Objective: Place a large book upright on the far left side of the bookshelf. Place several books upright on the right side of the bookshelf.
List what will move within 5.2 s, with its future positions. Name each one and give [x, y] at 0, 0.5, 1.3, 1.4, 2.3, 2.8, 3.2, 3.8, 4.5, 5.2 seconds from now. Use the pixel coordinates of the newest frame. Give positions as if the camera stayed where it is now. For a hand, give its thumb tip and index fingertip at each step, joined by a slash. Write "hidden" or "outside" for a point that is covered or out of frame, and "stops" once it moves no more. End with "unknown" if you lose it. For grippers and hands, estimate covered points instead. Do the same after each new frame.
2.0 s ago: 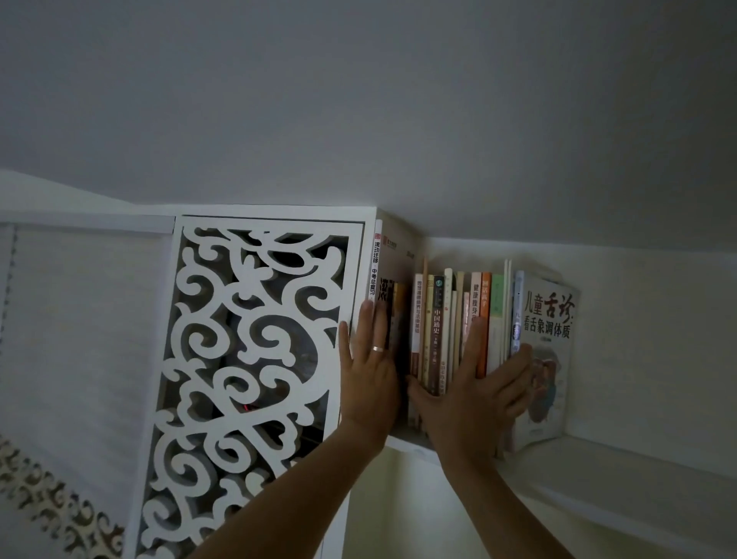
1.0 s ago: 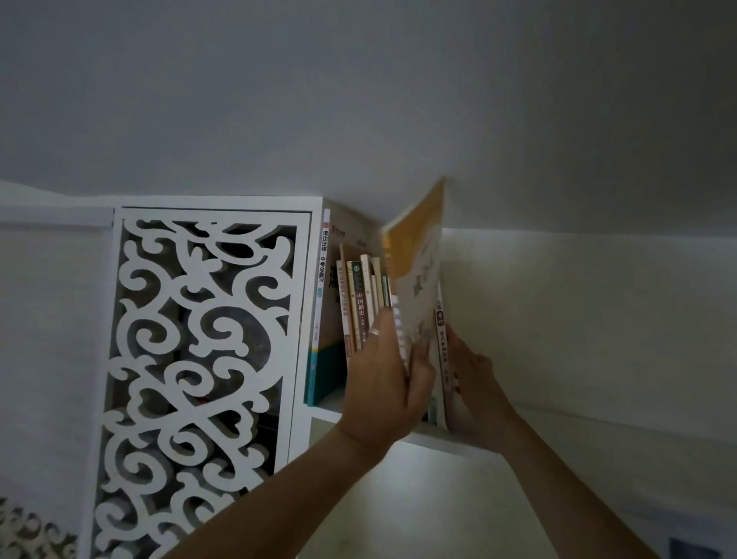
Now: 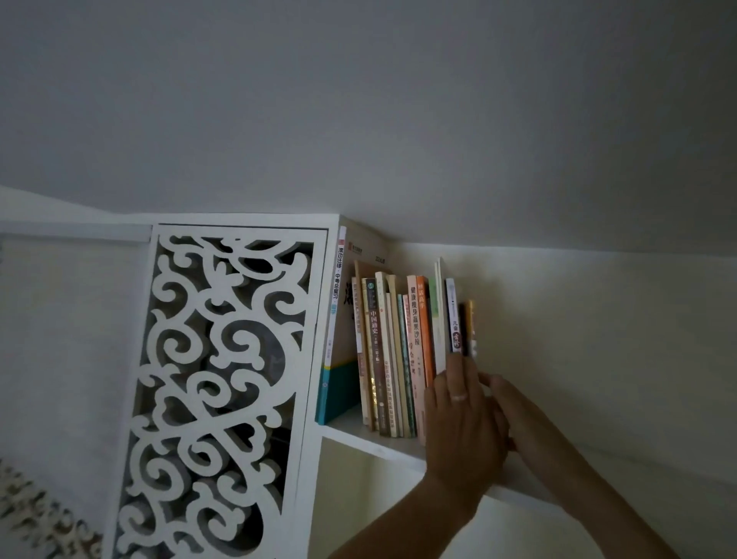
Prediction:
thin yellow-topped book: [471, 340] hidden hidden hidden hidden hidden hidden [486, 340] [473, 348] hidden
orange and white textbook: [360, 346] [350, 317] [355, 326] [354, 325] [340, 327] [400, 297] [491, 332] [464, 334] [456, 336] [466, 339]
white tongue diagnosis book: [455, 328] [438, 334] [427, 340] [424, 339] [442, 342] [460, 347] [540, 353] [499, 351] [466, 340] [466, 340]
left hand: [500, 397]/[479, 366] [369, 346]/[359, 319] [370, 364]/[360, 341] [370, 363]/[366, 347] [350, 357]/[340, 332] [396, 352]/[371, 307] [516, 384]/[448, 319] [480, 378]/[446, 338] [462, 377]/[447, 339] [479, 371]/[454, 343]
right hand: [485, 379]/[468, 382] [400, 408]/[462, 366] [408, 405]/[463, 370] [404, 406]/[460, 370] [433, 389]/[461, 370] [461, 379]/[472, 368] [511, 399]/[533, 386] [488, 394]/[484, 381] [476, 408]/[477, 369] [472, 423]/[475, 379]

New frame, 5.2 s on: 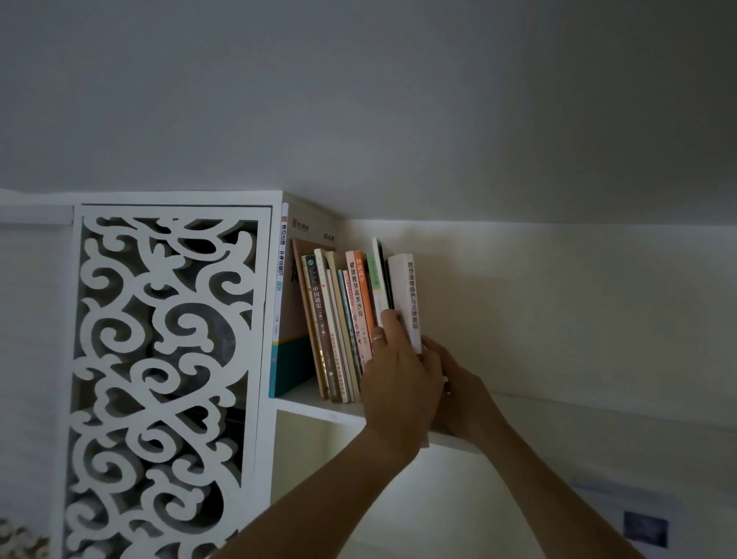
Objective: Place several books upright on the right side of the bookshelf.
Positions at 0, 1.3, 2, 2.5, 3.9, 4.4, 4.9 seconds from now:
thin yellow-topped book: hidden [451, 343] [420, 322] hidden hidden hidden hidden
large blue magazines: [381, 282] [381, 282] [381, 282] [392, 288] [375, 318] [356, 389] [381, 315]
left hand: [419, 335]/[397, 311] [426, 334]/[401, 310] [402, 336]/[384, 311] [410, 332]/[403, 323] [382, 326]/[381, 297] [332, 322]/[335, 316] [326, 293]/[352, 326]
right hand: [417, 383]/[419, 344] [474, 378]/[473, 393] [406, 392]/[411, 358] [413, 370]/[426, 360] [411, 353]/[417, 350] [397, 366]/[391, 330] [361, 394]/[388, 353]

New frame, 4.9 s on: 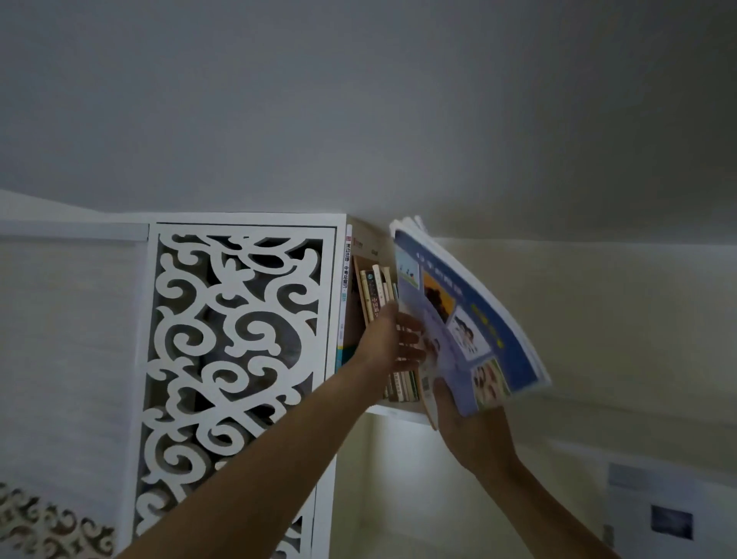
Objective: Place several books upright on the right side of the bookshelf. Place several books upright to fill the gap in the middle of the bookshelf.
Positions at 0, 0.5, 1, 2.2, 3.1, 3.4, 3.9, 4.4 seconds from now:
thin yellow-topped book: hidden hidden hidden [463, 361] [475, 373] [472, 370] [483, 348] [479, 350]
large blue magazines: [461, 323] [447, 309] [419, 318] [361, 294] [373, 298] [367, 296] [392, 312] [367, 301]
white tongue diagnosis book: [457, 316] [457, 316] [457, 316] [457, 316] [443, 306] [439, 304] [461, 307] [458, 306]
row of assorted books: [380, 297] [380, 297] [380, 297] [415, 330] [412, 320] [406, 318] [427, 319] [422, 318]
left hand: [398, 304]/[422, 332] [363, 302]/[384, 307] [377, 329]/[361, 299] [380, 325]/[367, 289] [365, 336]/[349, 270] [358, 334]/[345, 270] [377, 328]/[377, 284] [369, 298]/[354, 269]
right hand: [429, 391]/[453, 356] [411, 373]/[434, 336] [403, 377]/[421, 355] [352, 398]/[357, 385] [373, 341]/[432, 306] [363, 335]/[428, 305] [389, 328]/[454, 306] [389, 338]/[451, 309]

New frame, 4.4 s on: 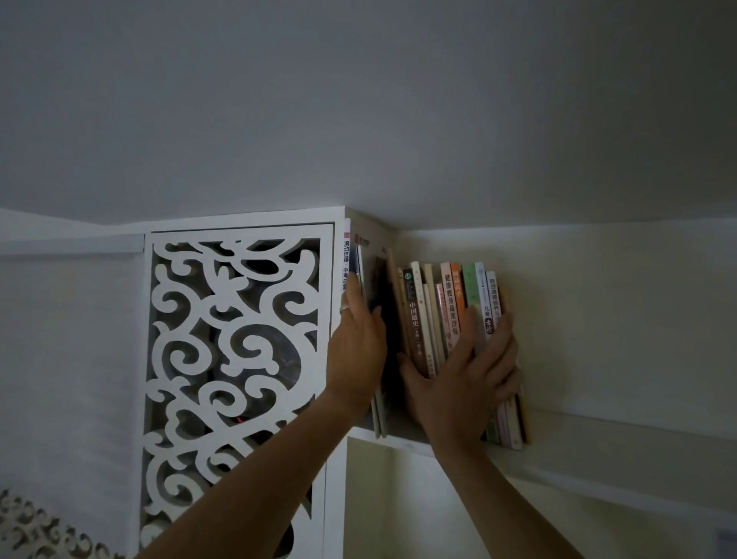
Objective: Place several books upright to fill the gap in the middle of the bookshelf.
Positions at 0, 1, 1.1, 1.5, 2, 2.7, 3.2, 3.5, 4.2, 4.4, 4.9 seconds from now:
thin yellow-topped book: [516, 369] hidden hidden hidden hidden hidden hidden hidden hidden hidden [505, 411]
orange and white textbook: [499, 323] [483, 329] [479, 329] [475, 328] [482, 327] stops
large blue magazines: [364, 311] [350, 302] [345, 302] [365, 304] stops
pink storybook: hidden hidden hidden hidden hidden [407, 304] [405, 316] [403, 316] [405, 364] [427, 376] [594, 291]
bunch of small blue, green and pink books: [441, 323] [413, 345] [408, 345] [409, 347] [428, 334] stops
white tongue diagnosis book: [486, 311] [472, 330] [467, 330] [464, 328] [471, 326] stops
row of assorted books: [440, 328] [417, 344] [412, 344] [411, 343] [428, 335] stops
left hand: [375, 305]/[355, 271] [414, 352]/[377, 304] [412, 347]/[378, 304] [399, 340]/[377, 301] [407, 346]/[389, 308] [422, 334]/[410, 319] [433, 356]/[412, 339] [416, 350]/[416, 347] [427, 342]/[428, 326] [411, 342]/[417, 324] [477, 277]/[505, 321]
right hand: [402, 353]/[478, 315] [438, 399]/[492, 350] [435, 393]/[486, 350] [430, 393]/[478, 351] [430, 405]/[478, 348] [439, 399]/[481, 357] [434, 399]/[473, 358] [457, 362]/[472, 358] [494, 370]/[496, 347] [464, 403]/[470, 343] [625, 354]/[602, 349]

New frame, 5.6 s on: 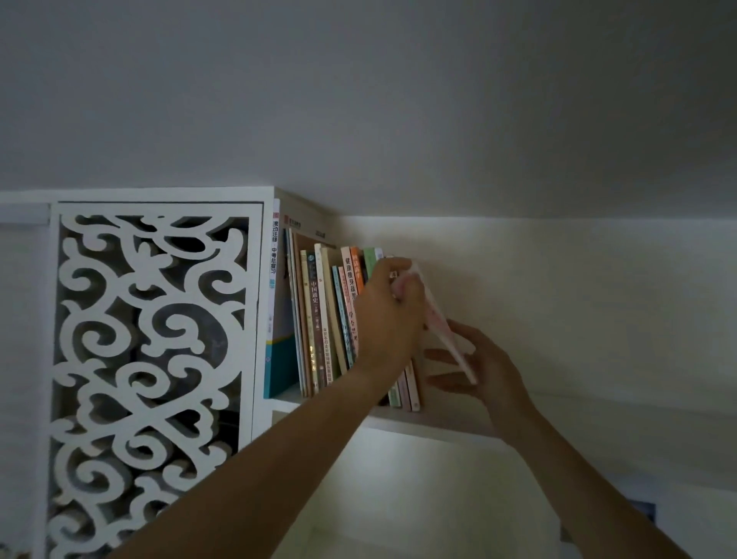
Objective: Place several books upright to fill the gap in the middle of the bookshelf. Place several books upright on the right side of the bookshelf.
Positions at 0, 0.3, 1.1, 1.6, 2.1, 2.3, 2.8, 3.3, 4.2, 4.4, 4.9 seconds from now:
orange and white textbook: [404, 386] [404, 386] [404, 386] [404, 386] [404, 386] [404, 386] [404, 386] [404, 386] [382, 308] [381, 308] [378, 302]
pink storybook: [440, 323] [434, 309] [409, 310] [407, 306] [405, 302] [405, 302] hidden hidden [390, 308] stops
thin light blue book: hidden hidden hidden hidden [358, 291] [362, 293] [362, 289] [408, 295] [375, 304] [378, 303] [393, 303]
bunch of small blue, green and pink books: [343, 317] [343, 317] [343, 317] [343, 317] [343, 317] [343, 317] [343, 317] [343, 317] [343, 317] [328, 295] [342, 356]
white tongue diagnosis book: [387, 304] [387, 304] [387, 304] [387, 304] [387, 304] [387, 304] [387, 304] [387, 304] [376, 306] [374, 306] [369, 300]
left hand: [410, 270]/[410, 261] [387, 262]/[413, 272] [373, 338]/[348, 305] [383, 299]/[367, 257] [374, 300]/[369, 292] [373, 297]/[366, 290] [415, 310]/[391, 267] [444, 325]/[414, 297] [351, 324]/[341, 289] [357, 320]/[334, 283] [355, 292]/[337, 275]
right hand: [460, 346]/[445, 323] [452, 342]/[453, 357] [380, 345]/[414, 314] [386, 342]/[419, 312] [400, 339]/[409, 311] [395, 340]/[404, 314] [416, 355]/[423, 322] [421, 370]/[419, 356] [359, 375]/[410, 337] [366, 369]/[416, 324] [368, 368]/[424, 321]

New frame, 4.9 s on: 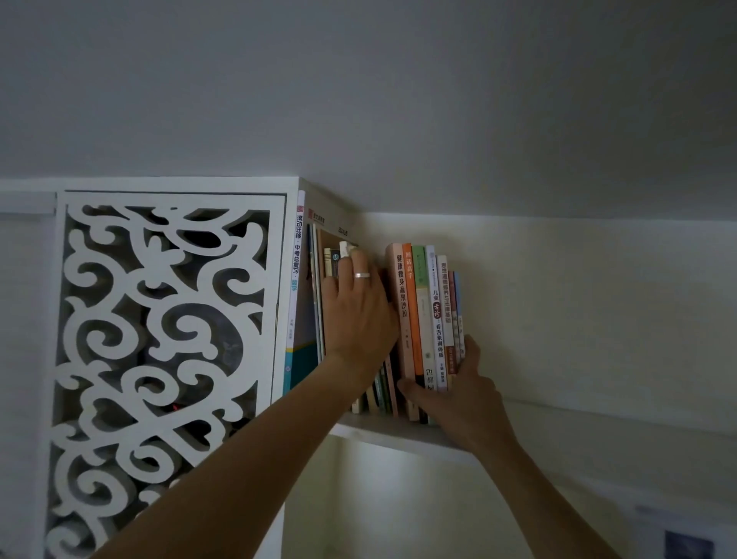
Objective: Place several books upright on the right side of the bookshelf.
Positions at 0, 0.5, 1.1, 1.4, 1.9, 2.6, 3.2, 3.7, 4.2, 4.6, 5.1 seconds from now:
orange and white textbook: [448, 320] [448, 320] [448, 320] [448, 320] [448, 320] [448, 320] [448, 320] [448, 320] [420, 322] [400, 321] [404, 324]
pink storybook: [454, 317] [454, 317] [454, 317] [454, 317] [454, 317] [454, 317] [454, 317] [454, 317] [431, 329] [409, 327] [413, 330]
thin light blue book: [459, 317] [459, 317] [459, 317] [459, 317] [459, 317] [459, 317] [459, 317] [459, 317] [438, 328] [413, 326] [419, 330]
bunch of small blue, green and pink books: [383, 375] [379, 283] [386, 308] [371, 303] [355, 258] [479, 299] [455, 340] [451, 339] [446, 328] [427, 321] [428, 324]
white tongue diagnosis book: [436, 317] [436, 317] [436, 317] [436, 317] [436, 317] [436, 317] [436, 317] [436, 317] [409, 319] [390, 316] [394, 319]
row of assorted books: [397, 326] [397, 326] [397, 326] [397, 326] [397, 326] [397, 326] [397, 326] [397, 326] [369, 322] [353, 316] [357, 323]
left hand: [384, 296]/[364, 276] [396, 289]/[374, 266] [404, 310]/[381, 293] [389, 323]/[372, 300] [381, 286]/[350, 244] [482, 324]/[451, 283] [422, 339]/[397, 298] [394, 341]/[365, 294] [371, 336]/[351, 297] [354, 330]/[340, 298] [344, 345]/[322, 330]
right hand: [400, 382]/[460, 329] [396, 384]/[448, 343] [398, 382]/[448, 338] [397, 385]/[443, 328] [408, 366]/[442, 319] [489, 413]/[482, 360] [463, 387]/[458, 356] [454, 381]/[455, 353] [401, 402]/[448, 345] [366, 397]/[424, 343] [368, 402]/[428, 343]

